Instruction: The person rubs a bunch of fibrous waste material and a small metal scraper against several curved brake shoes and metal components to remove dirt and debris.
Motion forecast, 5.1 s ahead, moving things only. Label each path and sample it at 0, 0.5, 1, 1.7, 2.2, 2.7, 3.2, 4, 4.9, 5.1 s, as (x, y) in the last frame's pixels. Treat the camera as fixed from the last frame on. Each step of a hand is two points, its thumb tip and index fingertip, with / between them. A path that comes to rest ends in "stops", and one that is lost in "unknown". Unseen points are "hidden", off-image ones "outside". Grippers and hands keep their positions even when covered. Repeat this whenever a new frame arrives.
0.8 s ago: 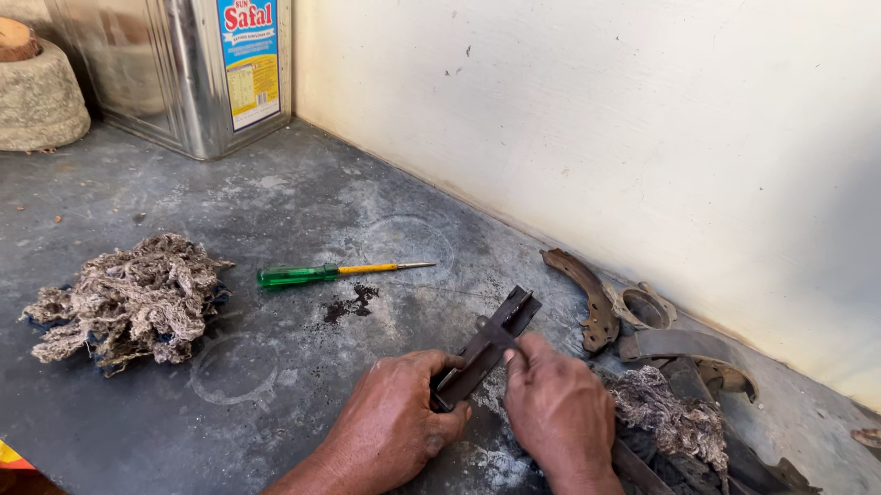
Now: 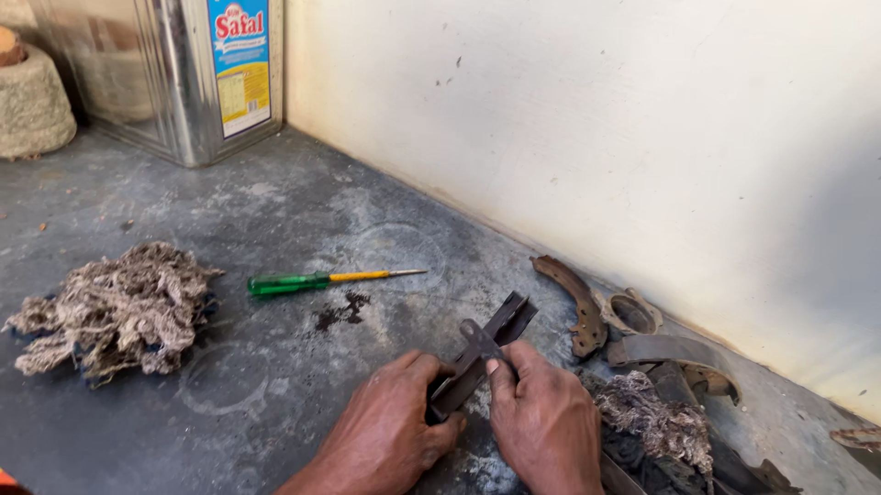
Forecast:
small flat metal scraper: (485, 346) (483, 361) (471, 368) (484, 369) (476, 370) (460, 379) (490, 371) (459, 367) (480, 344) (456, 357)
left hand: (452, 427)/(444, 378) (454, 427)/(442, 385) (450, 423)/(430, 386) (456, 429)/(436, 389) (453, 426)/(433, 391) (454, 427)/(435, 386) (454, 438)/(443, 393) (455, 416)/(431, 385) (443, 400)/(417, 352) (441, 398)/(413, 350)
right hand: (495, 364)/(504, 377) (487, 370)/(500, 385) (479, 382)/(490, 383) (488, 372)/(505, 372) (485, 380)/(497, 381) (469, 392)/(483, 408) (496, 384)/(508, 385) (468, 389)/(482, 393) (491, 364)/(495, 335) (465, 376)/(466, 336)

